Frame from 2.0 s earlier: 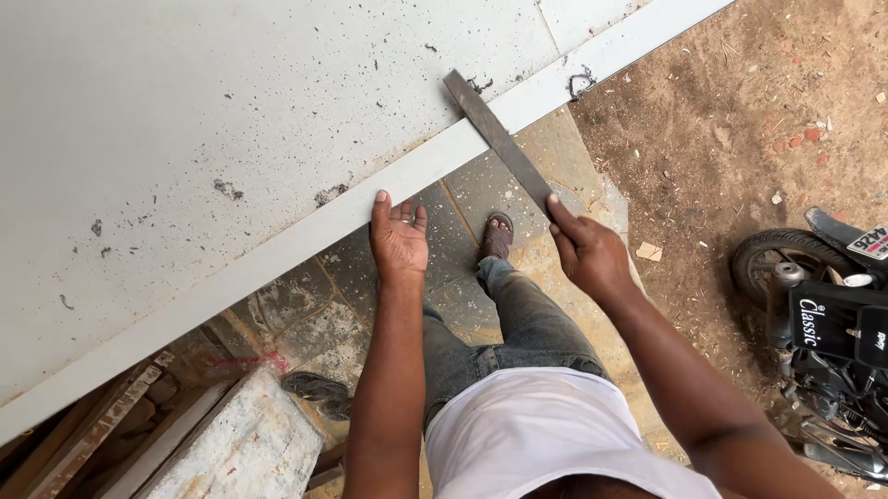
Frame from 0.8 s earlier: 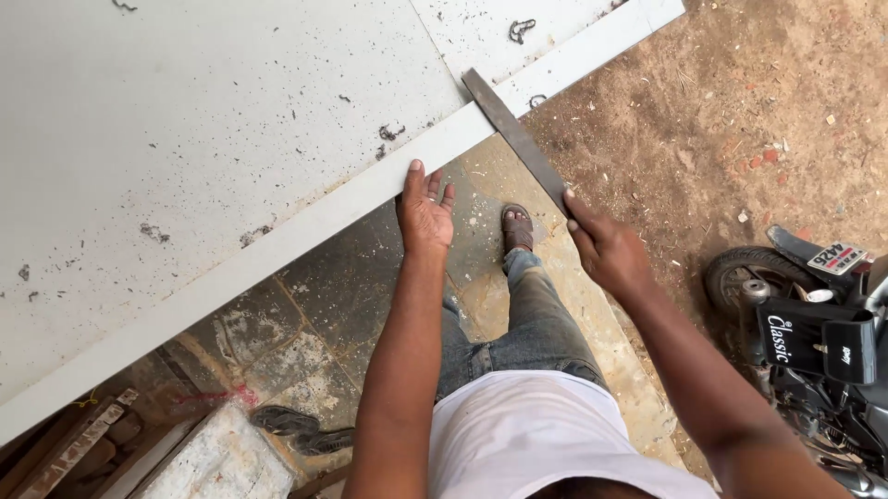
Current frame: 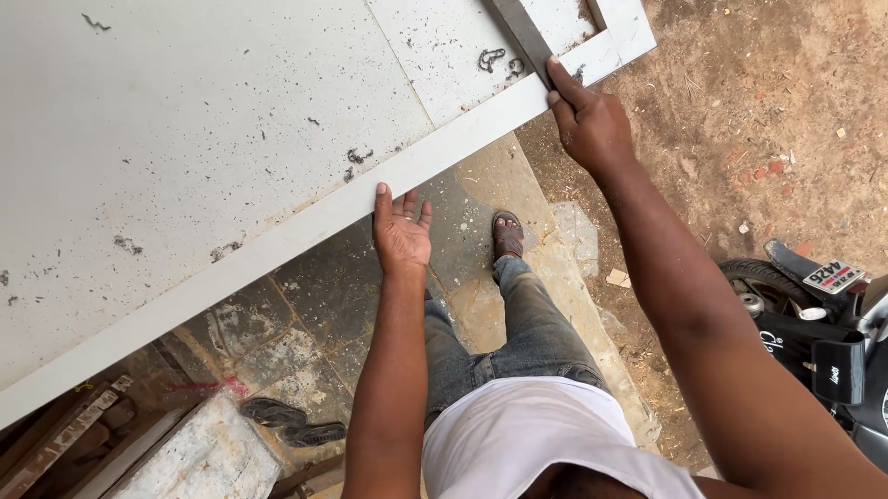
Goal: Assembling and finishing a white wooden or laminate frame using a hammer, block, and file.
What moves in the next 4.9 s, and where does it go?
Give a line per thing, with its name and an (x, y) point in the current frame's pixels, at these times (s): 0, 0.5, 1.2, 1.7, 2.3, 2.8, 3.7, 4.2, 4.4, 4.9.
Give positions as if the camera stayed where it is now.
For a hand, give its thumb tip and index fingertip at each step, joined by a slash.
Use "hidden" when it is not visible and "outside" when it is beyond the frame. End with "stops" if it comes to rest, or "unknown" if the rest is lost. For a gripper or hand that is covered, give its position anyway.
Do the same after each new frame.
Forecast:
long flat metal file: (524, 33) (549, 48) (607, 108) (621, 85) (590, 31) (687, 6) (583, 29) outside (708, 41) (683, 80)
left hand: (385, 185)/(390, 180) (470, 144)/(468, 140) (466, 142)/(459, 144) (459, 143)/(453, 144) (459, 145)/(450, 148) (566, 181)/(554, 182) (530, 113)/(522, 115) (541, 117)/(534, 127) (599, 116)/(587, 85) (593, 93)/(569, 39)
right hand: (551, 96)/(549, 70) (601, 119)/(595, 98) (658, 178)/(650, 155) (673, 150)/(665, 127) (658, 104)/(645, 82) (693, 107)/(696, 70) (635, 106)/(625, 80) (671, 64)/(663, 39) (728, 122)/(723, 88) (734, 123)/(698, 108)

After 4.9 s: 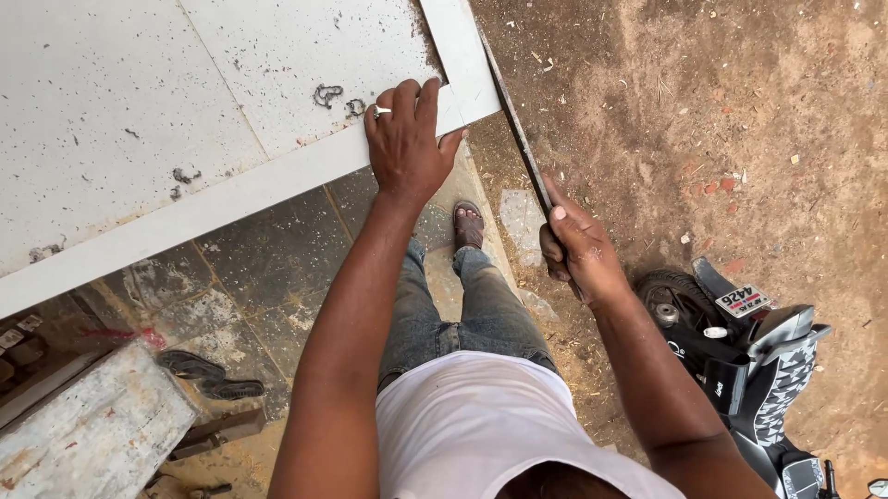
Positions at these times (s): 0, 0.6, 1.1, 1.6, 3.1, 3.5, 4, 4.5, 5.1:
long flat metal file: (524, 150) (512, 105) (488, 65) (488, 95) (454, 67) (549, 133) (513, 124) (465, 44) (481, 47)
left hand: (459, 135)/(427, 79) (461, 134)/(430, 80) (463, 139)/(434, 84) (448, 140)/(424, 85) (439, 144)/(415, 88) (483, 116)/(478, 118) (446, 139)/(427, 67) (445, 140)/(441, 76) (456, 135)/(457, 68)
right hand: (556, 208)/(542, 177) (534, 143)/(524, 112) (507, 116)/(499, 83) (516, 167)/(504, 136) (505, 183)/(493, 153) (557, 205)/(552, 178) (542, 212)/(532, 179) (499, 140)/(485, 110) (501, 134)/(489, 103)

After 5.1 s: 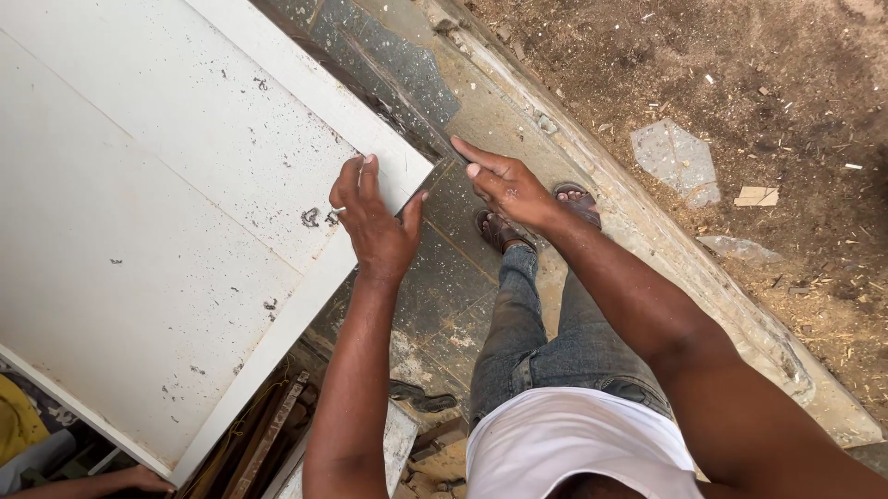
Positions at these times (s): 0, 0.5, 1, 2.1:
long flat metal file: (411, 105) (645, 232) (658, 236) outside
left hand: (423, 199)/(371, 160) (439, 176)/(441, 166) (431, 248)/(442, 228) (410, 483)/(411, 479)
right hand: (470, 173)/(453, 144) (663, 280)/(657, 244) (670, 313)/(687, 244) outside

